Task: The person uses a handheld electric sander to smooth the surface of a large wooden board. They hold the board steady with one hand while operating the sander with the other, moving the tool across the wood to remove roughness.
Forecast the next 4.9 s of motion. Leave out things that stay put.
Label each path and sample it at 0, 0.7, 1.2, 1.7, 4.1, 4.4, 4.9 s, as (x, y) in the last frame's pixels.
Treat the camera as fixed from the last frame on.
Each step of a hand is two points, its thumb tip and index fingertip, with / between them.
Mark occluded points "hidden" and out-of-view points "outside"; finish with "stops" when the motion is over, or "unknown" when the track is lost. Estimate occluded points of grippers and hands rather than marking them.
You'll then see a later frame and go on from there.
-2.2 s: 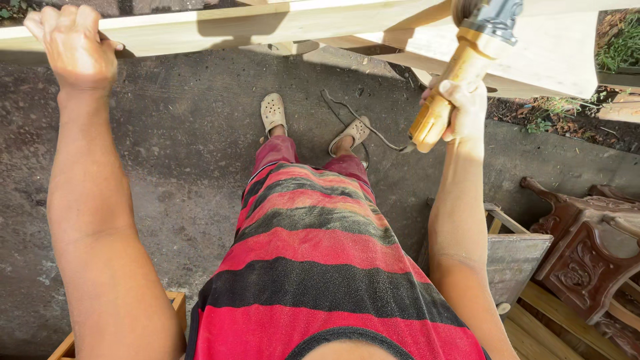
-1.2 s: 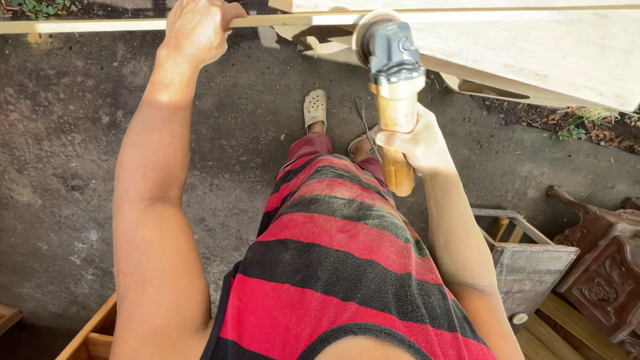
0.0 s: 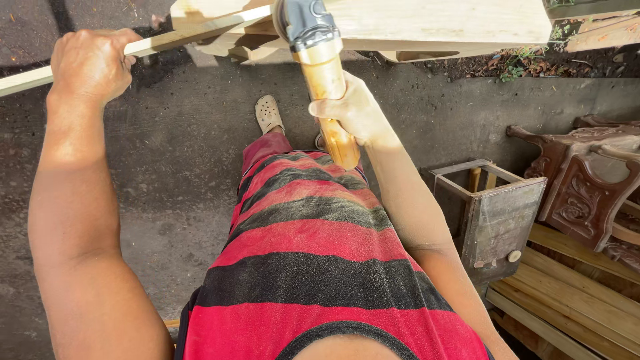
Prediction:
yellow electric disc sander: (322, 70) (486, 49) (283, 64) (333, 53) (379, 58) (468, 57) (371, 57)
long pale wooden plank: (205, 29) hidden hidden (256, 26) (193, 26) (209, 22) (244, 12)
right hand: (320, 106)/(324, 88) (468, 79)/(464, 64) (285, 104)/(280, 72) (324, 93)/(324, 67) (373, 93)/(376, 73) (443, 81)/(441, 66) (360, 92)/(364, 66)

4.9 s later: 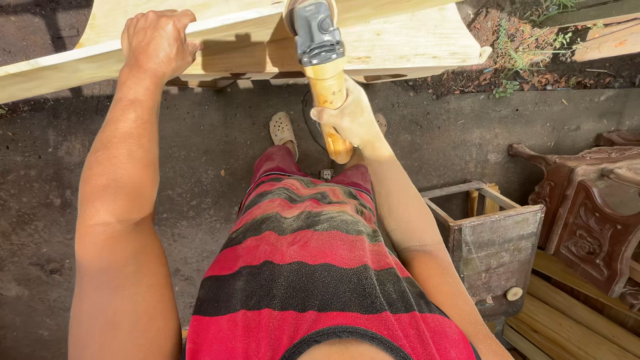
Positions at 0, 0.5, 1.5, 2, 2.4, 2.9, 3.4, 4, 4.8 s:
yellow electric disc sander: (326, 78) (483, 76) (499, 44) (352, 81) (476, 82) (469, 74) (593, 62) (596, 64) (374, 54)
long pale wooden plank: (215, 36) (215, 35) (197, 9) (214, 7) outside outside outside (246, 1) (227, 30)
left hand: (198, 47)/(189, 29) (205, 42)/(196, 37) (268, 25)/(255, 22) (267, 28)/(255, 29) (254, 36)/(243, 38) (222, 44)/(206, 36) (211, 48)/(190, 41) (223, 41)/(204, 34) (242, 18)/(216, 12)
right hand: (316, 112)/(320, 87) (459, 101)/(459, 85) (470, 63)/(470, 51) (342, 117)/(347, 95) (459, 101)/(460, 91) (451, 101)/(456, 84) (570, 73)/(564, 63) (574, 79)/(568, 67) (360, 86)/(366, 61)

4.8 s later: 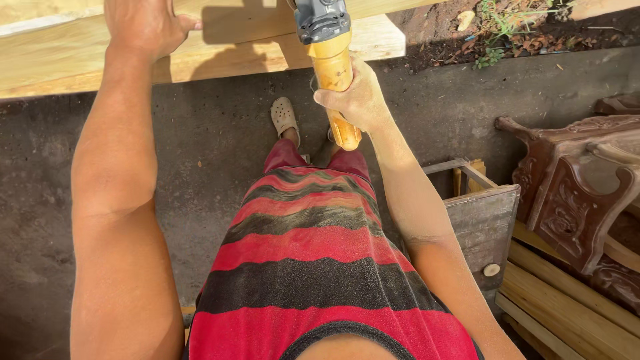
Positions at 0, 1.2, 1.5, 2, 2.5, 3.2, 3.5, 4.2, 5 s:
yellow electric disc sander: (331, 60) (470, 136) (388, 120) (308, 109) (378, 104) (433, 121) (408, 110) (417, 108) (467, 113)
long pale wooden plank: (180, 35) (228, 33) (245, 45) (241, 53) (240, 47) (239, 39) (245, 25) (256, 22) (246, 27)
left hand: (194, 21)/(165, 17) (266, 45)/(278, 27) (199, 73)/(201, 38) (225, 60)/(215, 34) unknown
right hand: (318, 96)/(324, 68) (447, 169)/(447, 143) (372, 150)/(376, 128) (304, 135)/(308, 116) (364, 113)/(367, 115) (421, 123)/(418, 124) (393, 117)/(394, 116) (412, 118)/(413, 114) (451, 117)/(449, 117)

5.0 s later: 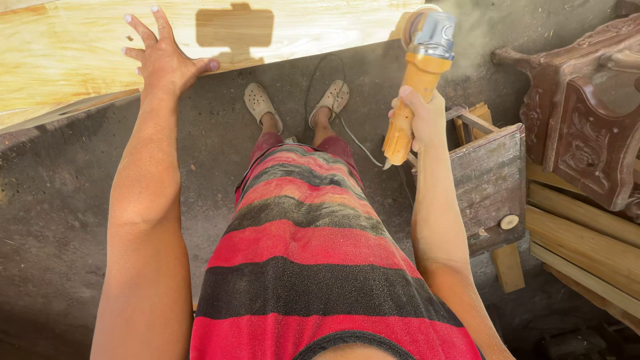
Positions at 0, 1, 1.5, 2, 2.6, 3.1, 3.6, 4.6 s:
yellow electric disc sander: (419, 82) (338, 91) (281, 93) (238, 80) (348, 63) (325, 78) (342, 74) (352, 48)
long pale wooden plank: (170, 42) (206, 49) (205, 49) (183, 58) (158, 68) (152, 48) (140, 40) (145, 44)
left hand: (219, 71)/(155, 8) (198, 60)/(179, 45) (177, 61)/(165, 61) unknown
right hand: (401, 91)/(402, 90) (327, 99)/(330, 101) (274, 105)/(281, 104) (231, 86)/(241, 88) (340, 70)/(344, 75) (319, 86)/(323, 88) (336, 82)/(337, 84) (344, 52)/(346, 60)

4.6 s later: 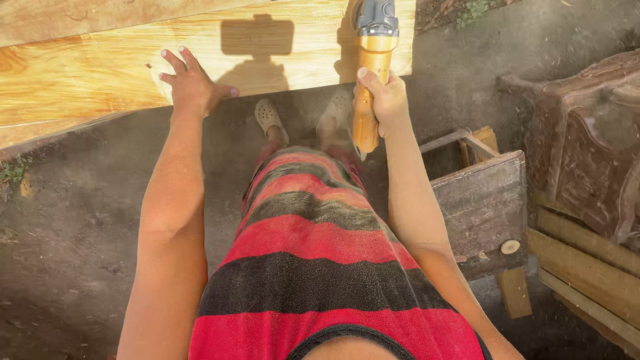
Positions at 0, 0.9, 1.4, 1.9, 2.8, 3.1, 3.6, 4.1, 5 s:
yellow electric disc sander: (373, 66) (372, 86) (324, 102) (379, 99) (290, 102) (218, 140) (267, 109) (215, 101) (262, 100)
long pale wooden plank: (175, 60) (173, 71) (172, 72) (190, 77) (167, 89) (159, 121) (144, 97) (145, 95) (159, 86)
left hand: (238, 93)/(176, 47) (238, 95)/(176, 48) (239, 94)/(177, 49) (223, 82)/(191, 59) (141, 92)/(118, 78) (155, 139)/(100, 104) (177, 113)/(114, 83) (174, 119)/(108, 85) (167, 119)/(102, 84)
right hand: (365, 70)/(366, 77) (360, 97)/(364, 99) (318, 118)/(324, 117) (372, 108)/(372, 105) (282, 116)/(289, 116) (209, 157)/(218, 135) (252, 119)/(259, 117) (205, 115)/(217, 110) (258, 116)/(264, 110)

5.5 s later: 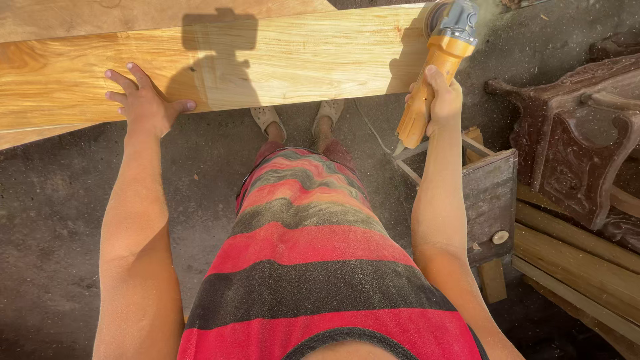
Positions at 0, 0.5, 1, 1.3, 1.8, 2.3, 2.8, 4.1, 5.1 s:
yellow electric disc sander: (439, 66) (374, 75) (430, 86) (381, 84) (347, 96) (308, 78) (222, 82) (359, 95) (285, 116)
left hand: (195, 106)/(126, 63) (192, 101)/(118, 59) (191, 102)/(116, 59) (187, 101)/(112, 57) (183, 100)/(113, 56) (194, 98)/(130, 59) (189, 100)/(123, 63) (177, 101)/(109, 57) (198, 85)/(169, 66)
right hand: (429, 69)/(425, 73) (364, 88)/(365, 87) (419, 88)/(414, 91) (374, 92)/(372, 94) (336, 109)/(339, 108) (297, 87)/(301, 87) (213, 87)/(224, 86) (349, 104)/(353, 105) (279, 128)/(284, 127)

